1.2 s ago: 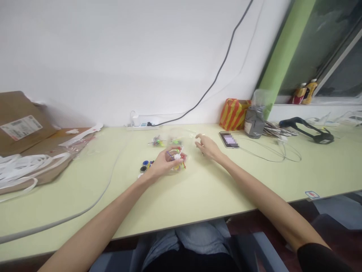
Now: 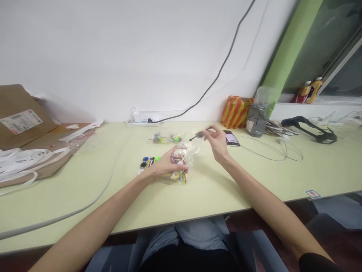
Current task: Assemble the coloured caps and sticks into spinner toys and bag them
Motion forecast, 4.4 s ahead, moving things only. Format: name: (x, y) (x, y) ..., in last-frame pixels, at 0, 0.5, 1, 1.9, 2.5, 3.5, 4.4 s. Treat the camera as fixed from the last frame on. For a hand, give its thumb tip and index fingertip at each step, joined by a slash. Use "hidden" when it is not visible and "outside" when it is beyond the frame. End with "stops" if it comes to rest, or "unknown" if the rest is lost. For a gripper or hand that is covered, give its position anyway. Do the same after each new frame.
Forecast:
clear plastic bag of coloured spinners: (180, 164) (181, 171) (183, 176) (177, 164) (179, 163) (182, 166) (184, 172)
black spinner toy: (200, 134) (185, 153) (188, 158) hidden hidden hidden hidden
left hand: (189, 167)/(187, 151) (191, 173)/(192, 152) (190, 169)/(192, 153) (181, 153)/(183, 147) (171, 143)/(178, 149) (171, 143)/(170, 150) (182, 151)/(183, 158)
right hand: (203, 130)/(205, 132) (188, 151)/(186, 153) (187, 150)/(188, 154) (191, 142)/(191, 147) (186, 147)/(187, 158) (194, 148)/(192, 152) (180, 153)/(181, 155)

